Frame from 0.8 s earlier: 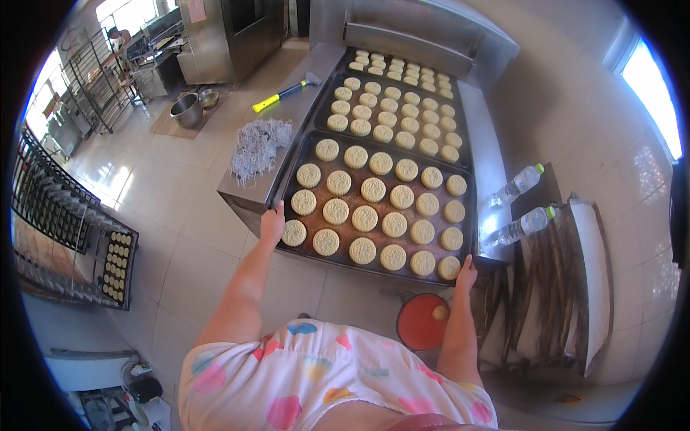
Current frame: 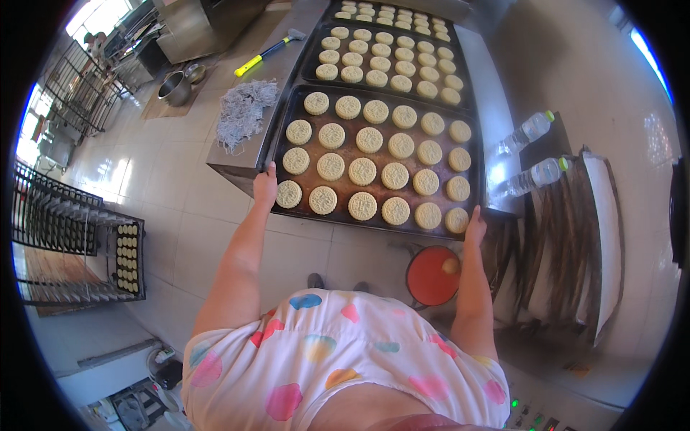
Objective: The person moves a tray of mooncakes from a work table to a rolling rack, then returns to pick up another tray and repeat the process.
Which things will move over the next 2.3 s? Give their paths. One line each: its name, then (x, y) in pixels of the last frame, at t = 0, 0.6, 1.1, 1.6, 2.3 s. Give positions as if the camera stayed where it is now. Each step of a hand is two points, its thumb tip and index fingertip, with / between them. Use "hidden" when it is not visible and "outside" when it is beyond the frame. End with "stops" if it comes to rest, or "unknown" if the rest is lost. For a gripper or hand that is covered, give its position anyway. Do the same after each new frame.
dark baking tray of mooncakes: (376, 162) (377, 160) (374, 157) (378, 155) (378, 141)
left hand: (273, 162)/(273, 179) (269, 163)/(267, 182) (267, 167)/(272, 179) (262, 187)/(289, 199) (264, 166)/(284, 179)
right hand: (478, 205)/(473, 215) (477, 205)/(472, 214) (477, 202)/(474, 212) (494, 217)/(483, 222) (486, 200)/(477, 204)

